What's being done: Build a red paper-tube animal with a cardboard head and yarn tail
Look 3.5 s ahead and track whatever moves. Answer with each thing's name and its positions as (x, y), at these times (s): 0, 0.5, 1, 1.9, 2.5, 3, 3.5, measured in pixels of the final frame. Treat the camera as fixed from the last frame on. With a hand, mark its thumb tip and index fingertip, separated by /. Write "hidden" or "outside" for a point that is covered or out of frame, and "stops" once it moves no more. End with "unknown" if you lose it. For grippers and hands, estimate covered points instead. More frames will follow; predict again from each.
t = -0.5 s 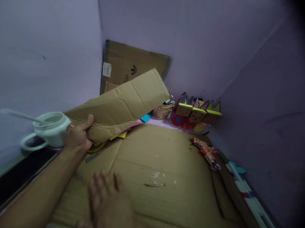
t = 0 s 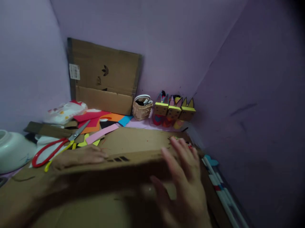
cardboard strip with black logos: hidden (138, 179) (137, 178) (133, 189) (131, 190) (127, 189) (133, 166)
right hand: (158, 176)/(149, 154) (159, 195)/(145, 181) (147, 198)/(144, 177) (141, 216)/(135, 182) (140, 204)/(134, 182) (152, 182)/(148, 156) (164, 167)/(163, 170)

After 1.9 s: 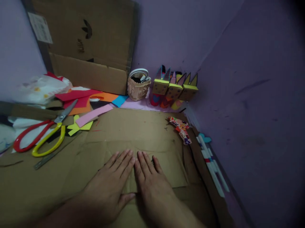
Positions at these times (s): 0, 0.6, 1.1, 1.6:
cardboard strip with black logos: (131, 166) (129, 166) (125, 166) (132, 148)
left hand: (132, 191)/(135, 161) (117, 192)/(133, 164) (116, 157)/(121, 138) unknown
right hand: (140, 185)/(133, 160) (138, 177)/(132, 160) (149, 159)/(145, 136) (167, 147)/(164, 150)

